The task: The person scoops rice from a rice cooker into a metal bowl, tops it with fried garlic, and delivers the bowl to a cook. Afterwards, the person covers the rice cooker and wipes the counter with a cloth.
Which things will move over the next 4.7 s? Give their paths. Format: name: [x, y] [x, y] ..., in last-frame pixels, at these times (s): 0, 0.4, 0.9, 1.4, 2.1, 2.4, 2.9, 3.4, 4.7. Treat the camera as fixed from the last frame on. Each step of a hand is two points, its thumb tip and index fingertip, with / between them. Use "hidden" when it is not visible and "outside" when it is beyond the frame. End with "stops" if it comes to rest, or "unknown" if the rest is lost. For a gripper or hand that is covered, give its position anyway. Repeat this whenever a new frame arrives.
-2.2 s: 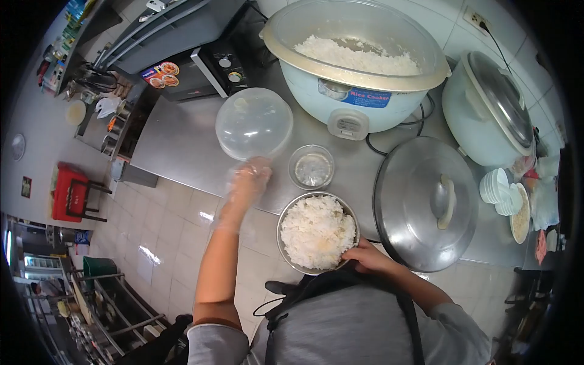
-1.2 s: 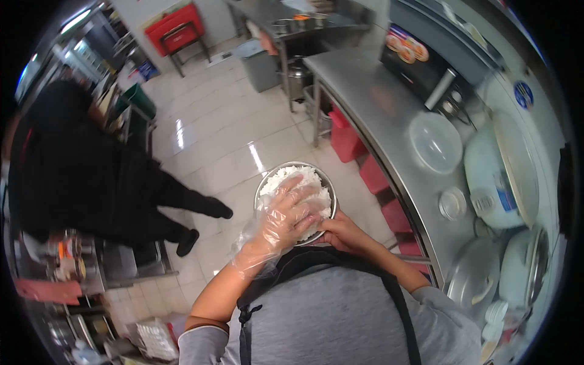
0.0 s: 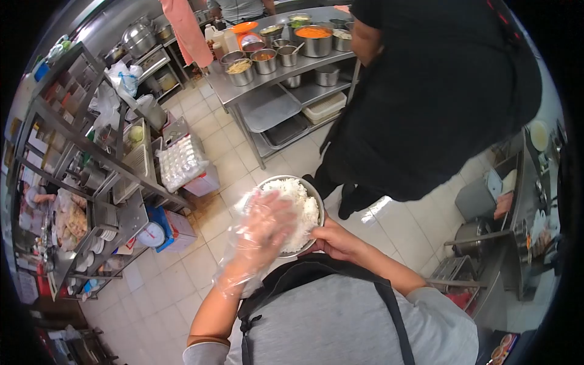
metal bowl of rice: [285, 216] [257, 156] [193, 129] [149, 114] [124, 113] [119, 114] [120, 115] [121, 110] [156, 92]
metal serving spoon: hidden hidden hidden hidden [99, 142] [105, 137] [104, 139] [113, 113] hidden
left hand: [288, 227]/[293, 218] [272, 158]/[278, 134] [189, 120]/[188, 102] [127, 100]/[129, 96] [91, 146]/[90, 147] [104, 139]/[104, 140] [101, 142]/[101, 144] [109, 117]/[110, 118] [113, 113]/[113, 108]
right hand: [308, 235]/[306, 203] [272, 168]/[269, 156] [203, 131]/[204, 125] [154, 112]/[158, 108] [130, 106]/[129, 110] [125, 108]/[125, 112] [126, 108]/[127, 110] [127, 104]/[127, 108] [162, 92]/[167, 90]

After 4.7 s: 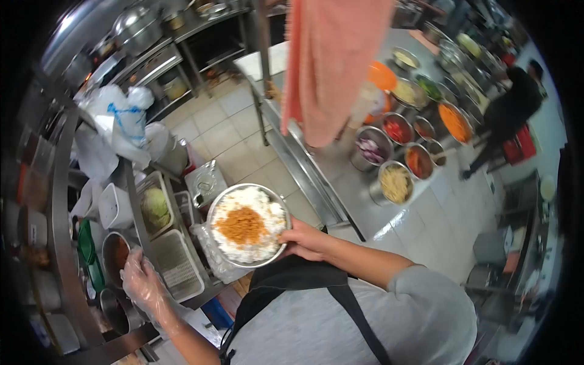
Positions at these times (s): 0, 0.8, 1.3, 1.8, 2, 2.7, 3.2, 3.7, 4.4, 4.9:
metal bowl of rice: [249, 225] [476, 191] [494, 157] [495, 128] [494, 120] [479, 93] [479, 93] [479, 93] hidden hidden
left hand: [143, 265]/[137, 252] [250, 253]/[246, 243] [336, 203]/[324, 201] unknown
right hand: [278, 241]/[268, 212] [481, 211]/[473, 199] [498, 169]/[492, 163] unknown

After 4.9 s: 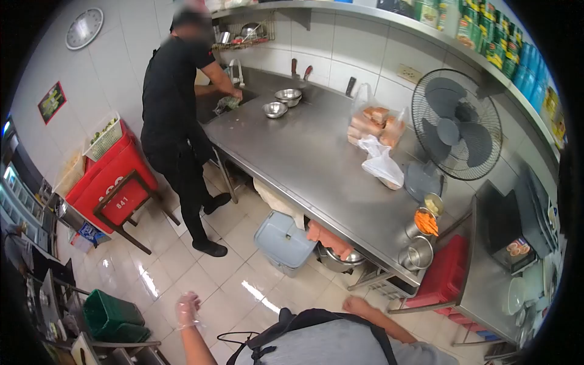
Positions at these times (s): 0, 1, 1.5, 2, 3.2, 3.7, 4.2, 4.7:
shiny metal bowl: hidden [256, 130] [260, 142] [267, 162] hidden outside hidden hidden

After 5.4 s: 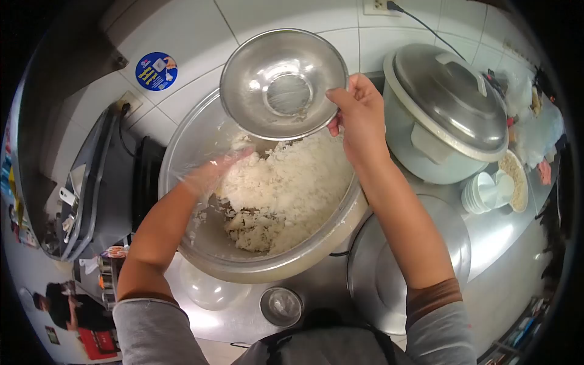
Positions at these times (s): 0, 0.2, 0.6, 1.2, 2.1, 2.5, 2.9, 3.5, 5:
shiny metal bowl: [284, 85] [282, 92] [284, 106] [290, 114] [295, 105] [288, 118] [292, 117] [291, 118] [287, 108]
left hand: [252, 153]/[242, 154] [299, 199]/[294, 165] [288, 194]/[287, 171] [292, 139]/[279, 119] [260, 234]/[290, 197] [250, 184]/[274, 157] [258, 166]/[262, 130] [265, 162]/[265, 130] [297, 166]/[277, 153]
right hand: [329, 90]/[344, 93] [326, 91]/[342, 96] [323, 102]/[339, 106] [320, 110]/[334, 112] [325, 103]/[339, 105] [316, 109]/[331, 111] [320, 109]/[334, 113] [319, 110]/[332, 112] [320, 100]/[335, 100]

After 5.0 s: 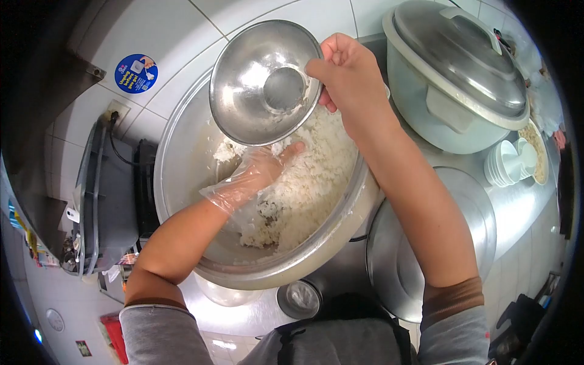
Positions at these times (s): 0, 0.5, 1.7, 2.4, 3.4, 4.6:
shiny metal bowl: [266, 83] [268, 84] [275, 67] [256, 113] [267, 100] [259, 111]
left hand: [298, 148]/[275, 136] [273, 128]/[258, 111] [313, 220]/[298, 169] [220, 78]/[226, 79] [309, 244]/[306, 212] [238, 79]/[249, 76]
right hand: [306, 67]/[325, 64] [305, 63]/[324, 63] [307, 63]/[324, 60] [295, 91]/[311, 84] [298, 79]/[318, 75] [288, 81]/[299, 70]

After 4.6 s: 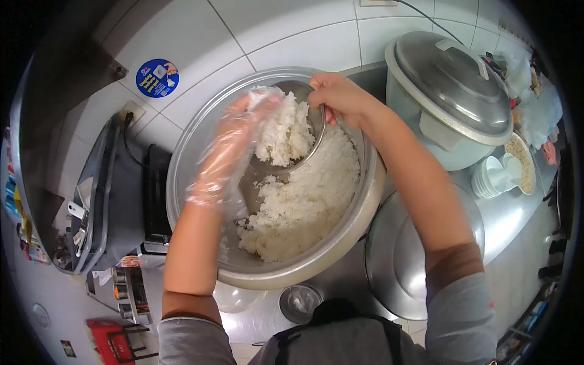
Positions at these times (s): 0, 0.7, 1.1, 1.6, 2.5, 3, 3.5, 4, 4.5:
shiny metal bowl: [282, 127] [283, 143] [287, 138] [286, 133] [279, 132] [281, 134] [287, 104] [290, 106] [291, 112]
left hand: [274, 99]/[278, 97] [262, 113]/[256, 113] [267, 124]/[269, 102] [277, 135]/[273, 107] [267, 124]/[259, 115] [281, 142]/[284, 109] [298, 141]/[295, 122] [298, 177]/[294, 166] [267, 251]/[269, 224]
right hand: [309, 104]/[319, 95] [308, 128]/[322, 125] [311, 122]/[320, 118] [313, 118]/[320, 115] [310, 121]/[320, 111] [313, 119]/[324, 113] [327, 99]/[340, 98] stops

